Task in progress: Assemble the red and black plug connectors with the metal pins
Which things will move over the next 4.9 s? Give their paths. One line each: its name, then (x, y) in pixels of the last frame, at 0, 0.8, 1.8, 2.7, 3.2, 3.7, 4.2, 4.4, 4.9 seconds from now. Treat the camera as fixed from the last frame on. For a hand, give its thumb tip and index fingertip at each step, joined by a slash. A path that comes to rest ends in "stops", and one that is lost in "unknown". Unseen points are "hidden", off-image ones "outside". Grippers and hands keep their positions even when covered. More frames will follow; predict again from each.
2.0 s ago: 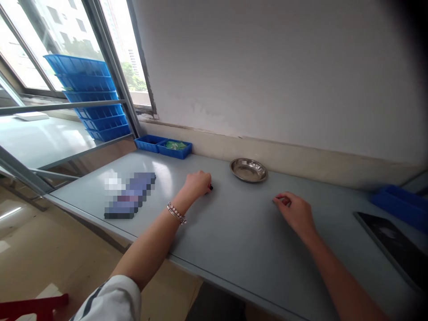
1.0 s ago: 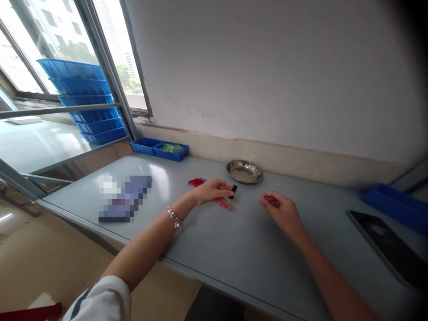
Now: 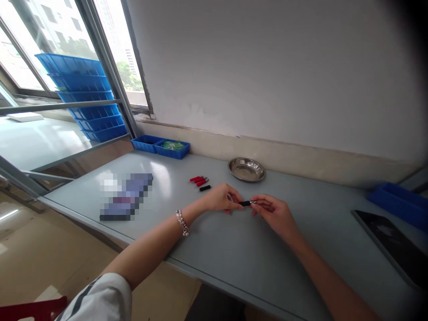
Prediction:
black plug connector: (245, 203) (246, 201) (247, 200) (248, 200) (213, 165) (197, 170) (200, 174) (199, 174) hidden
left hand: (246, 211)/(242, 208) (243, 206)/(245, 202) (244, 204)/(246, 201) (245, 204)/(246, 202) (212, 168)/(211, 167) (195, 172)/(193, 173) (196, 174)/(195, 175) (196, 175)/(195, 175) (208, 181)/(205, 181)
right hand: (252, 204)/(251, 202) (254, 204)/(253, 201) (253, 203)/(252, 201) (255, 202)/(255, 211) (268, 196)/(276, 194) (270, 203)/(275, 204) (270, 202)/(275, 201) (273, 200)/(282, 198) (274, 200)/(275, 199)

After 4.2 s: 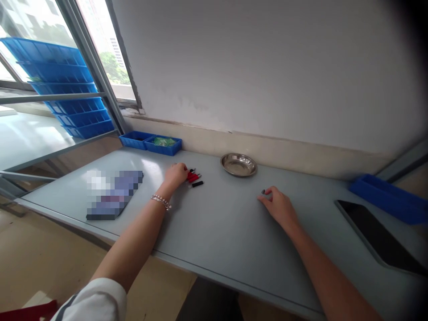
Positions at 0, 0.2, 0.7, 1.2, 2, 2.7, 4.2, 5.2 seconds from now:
black plug connector: (197, 184) (197, 184) (197, 184) (200, 182) (201, 180) (232, 194) stops
small metal pin: (263, 192) (263, 192) (264, 192) (263, 191) (262, 188) (242, 194) hidden (242, 194)
left hand: (188, 171)/(187, 172) (188, 172)/(188, 172) (200, 177)/(197, 177) (200, 186)/(199, 182) (200, 182)/(201, 182) (236, 199)/(240, 196) (236, 203)/(238, 201) (235, 200)/(236, 198)
right hand: (261, 196)/(265, 195) (263, 194)/(272, 192) (264, 193)/(265, 193) (262, 193)/(263, 193) (260, 189)/(260, 190) (241, 196)/(240, 196) (242, 196)/(245, 207) (241, 199)/(242, 194)

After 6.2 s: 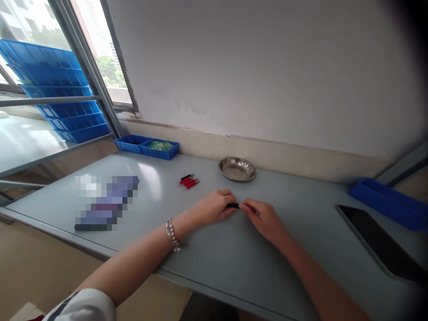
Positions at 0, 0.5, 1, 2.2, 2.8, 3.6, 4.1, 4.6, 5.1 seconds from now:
black plug connector: (233, 205) (233, 205) (207, 171) (187, 175) stops
red plug connector: (191, 185) (191, 185) (191, 185) (191, 185) (191, 185) (193, 184) (196, 186) (236, 199) (238, 202)
left hand: (235, 210)/(236, 208) (235, 210)/(236, 207) (211, 174)/(211, 171) (187, 174)/(186, 174) (187, 171)/(188, 171) (191, 184)/(190, 184) (195, 188)/(192, 186) (232, 203)/(233, 198) (237, 206)/(237, 203)
right hand: (242, 206)/(243, 215) (241, 206)/(242, 213) (254, 197)/(257, 188) (257, 200)/(253, 199) (271, 192)/(266, 191) (261, 195)/(255, 195) (259, 195)/(253, 196) (248, 198)/(245, 206) (245, 199)/(247, 212)

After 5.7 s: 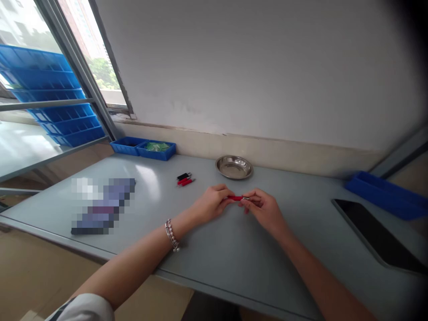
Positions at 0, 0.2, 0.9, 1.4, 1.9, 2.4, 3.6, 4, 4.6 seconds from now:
red plug connector: (235, 198) (236, 199) (235, 200) (235, 200) (235, 200) (235, 201) (177, 170) (179, 174) (182, 175)
left hand: (235, 202)/(236, 199) (234, 201)/(235, 200) (234, 201)/(235, 200) (234, 201)/(235, 202) (234, 202)/(235, 203) (231, 200)/(234, 203) (174, 171)/(175, 172) (179, 174)/(179, 175) (185, 176)/(184, 178)
right hand: (241, 200)/(244, 200) (244, 195)/(244, 200) (243, 196)/(244, 202) (242, 201)/(243, 201) (240, 201)/(242, 203) (243, 202)/(238, 203) (260, 200)/(256, 202) stops

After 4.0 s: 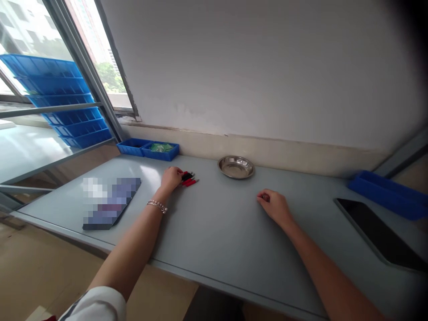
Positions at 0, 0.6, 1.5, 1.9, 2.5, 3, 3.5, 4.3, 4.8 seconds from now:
red plug connector: (182, 173) (185, 174) hidden hidden (188, 180) stops
red plug connector: (190, 184) (190, 184) (199, 193) (203, 192) (211, 190) (224, 192) (234, 199) (237, 194) (238, 195)
left hand: (183, 173)/(183, 174) (188, 175)/(187, 177) (206, 188)/(201, 187) (207, 195)/(205, 193) (210, 195)/(210, 194) (227, 196)/(226, 194) (238, 203)/(236, 202) (234, 198)/(232, 196) (235, 198)/(234, 197)
right hand: (259, 197)/(257, 199) (261, 198)/(257, 198) (262, 197)/(259, 192) (261, 197)/(258, 194) (261, 196)/(257, 196) (252, 190)/(253, 189) (240, 196)/(241, 206) (245, 195)/(245, 201) (244, 194)/(246, 198)

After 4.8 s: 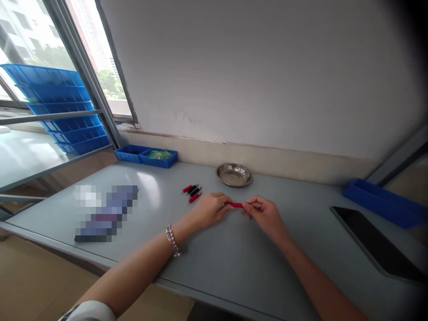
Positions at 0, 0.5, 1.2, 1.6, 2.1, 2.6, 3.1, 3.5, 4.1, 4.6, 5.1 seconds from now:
red plug connector: (237, 205) (238, 205) (238, 204) (238, 205) (236, 205) (237, 204) (206, 173) (190, 175) (190, 182) (190, 183) (190, 186)
left hand: (234, 208)/(232, 206) (234, 207)/(232, 205) (233, 205)/(233, 207) (233, 206)/(231, 210) (233, 206)/(231, 209) (232, 204)/(230, 209) (202, 175)/(202, 176) (186, 176)/(185, 179) (186, 183)/(186, 184) (189, 183)/(187, 185) (188, 187)/(186, 187)
right hand: (243, 203)/(245, 208) (245, 201)/(247, 208) (244, 201)/(246, 204) (243, 205)/(246, 208) (242, 205)/(244, 204) (243, 204)/(246, 205) (254, 200)/(252, 199) (255, 201)/(253, 201) (258, 203)/(257, 204) (261, 204)/(259, 204) (262, 204)/(259, 204)

